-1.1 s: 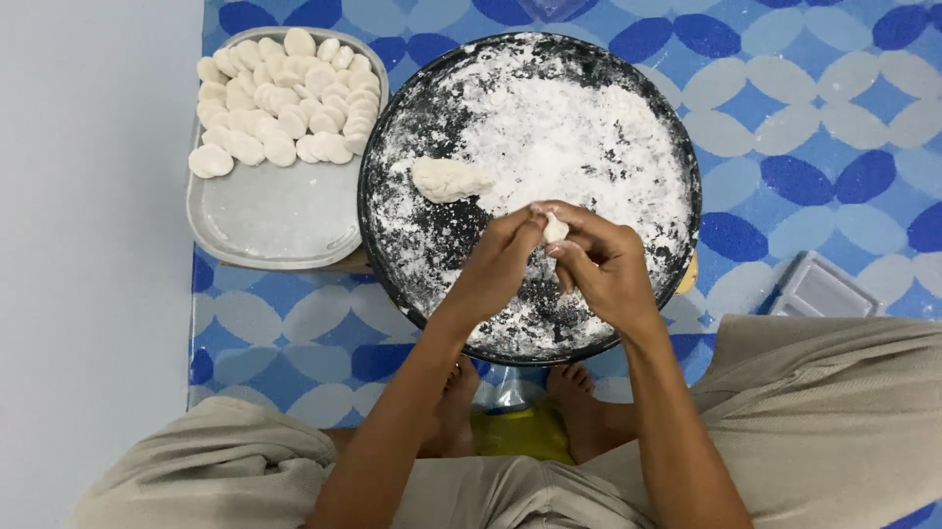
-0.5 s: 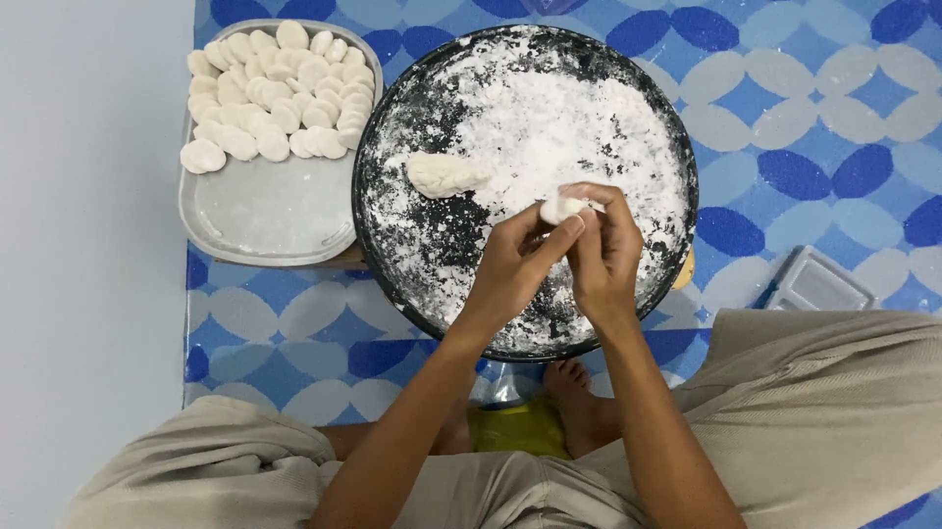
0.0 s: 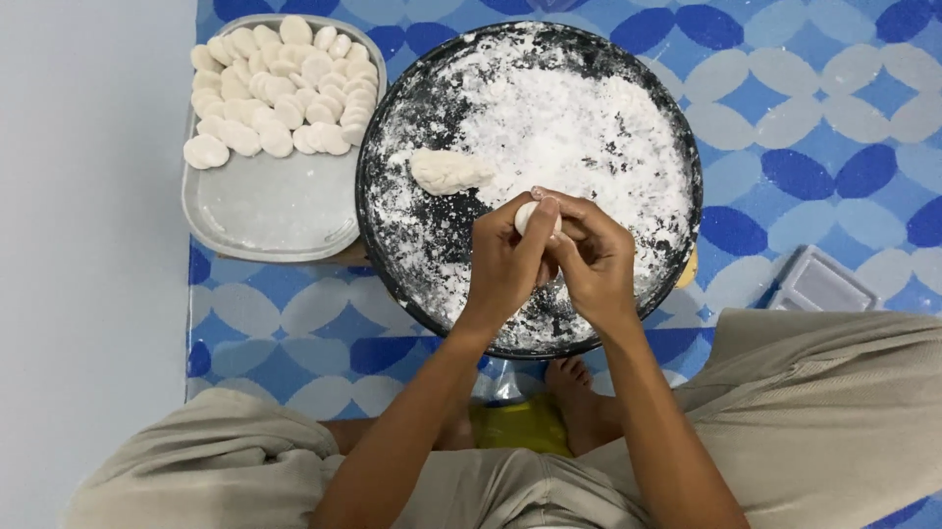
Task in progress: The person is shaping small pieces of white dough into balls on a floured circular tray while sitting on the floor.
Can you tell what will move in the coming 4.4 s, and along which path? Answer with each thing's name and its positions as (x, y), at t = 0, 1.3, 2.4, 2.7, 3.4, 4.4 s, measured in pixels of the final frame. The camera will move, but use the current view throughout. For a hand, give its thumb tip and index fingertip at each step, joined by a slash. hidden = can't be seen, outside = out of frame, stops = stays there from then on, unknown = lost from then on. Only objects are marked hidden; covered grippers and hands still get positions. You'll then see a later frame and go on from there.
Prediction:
small white dough piece: (536, 219) (532, 252) (540, 226) (535, 224) (539, 237) (539, 228)
left hand: (554, 201)/(564, 245) (524, 255)/(559, 158) (531, 197)/(546, 205) (564, 233)/(558, 262) (550, 246)/(563, 253) (538, 209)/(560, 224)
right hand: (552, 233)/(543, 189) (501, 253)/(499, 218) (520, 241)/(525, 190) (530, 229)/(539, 213) (538, 256)/(515, 192) (524, 246)/(544, 167)

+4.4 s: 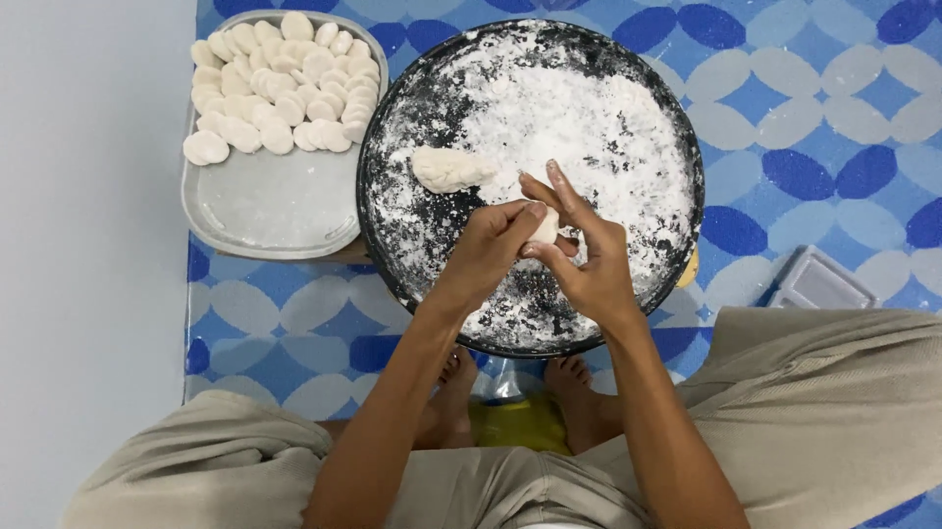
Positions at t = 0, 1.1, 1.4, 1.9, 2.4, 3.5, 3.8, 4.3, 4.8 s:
small white dough piece: (543, 226) (564, 246) (543, 233) (555, 219) (547, 216) (563, 250) (558, 253) (541, 239) (566, 240)
left hand: (542, 207)/(563, 222) (568, 233)/(582, 243) (546, 207)/(571, 216) (552, 208)/(582, 206) (559, 213)/(576, 193) (564, 241)/(568, 242) (571, 244)/(557, 257) (564, 242)/(551, 265) (563, 212)/(578, 227)
right hand: (527, 244)/(548, 165) (532, 250)/(540, 164) (534, 245)/(529, 180) (556, 208)/(550, 182) (554, 216)/(544, 180) (510, 285)/(527, 173) (512, 268)/(548, 159) (530, 236)/(525, 178) (544, 258)/(551, 157)

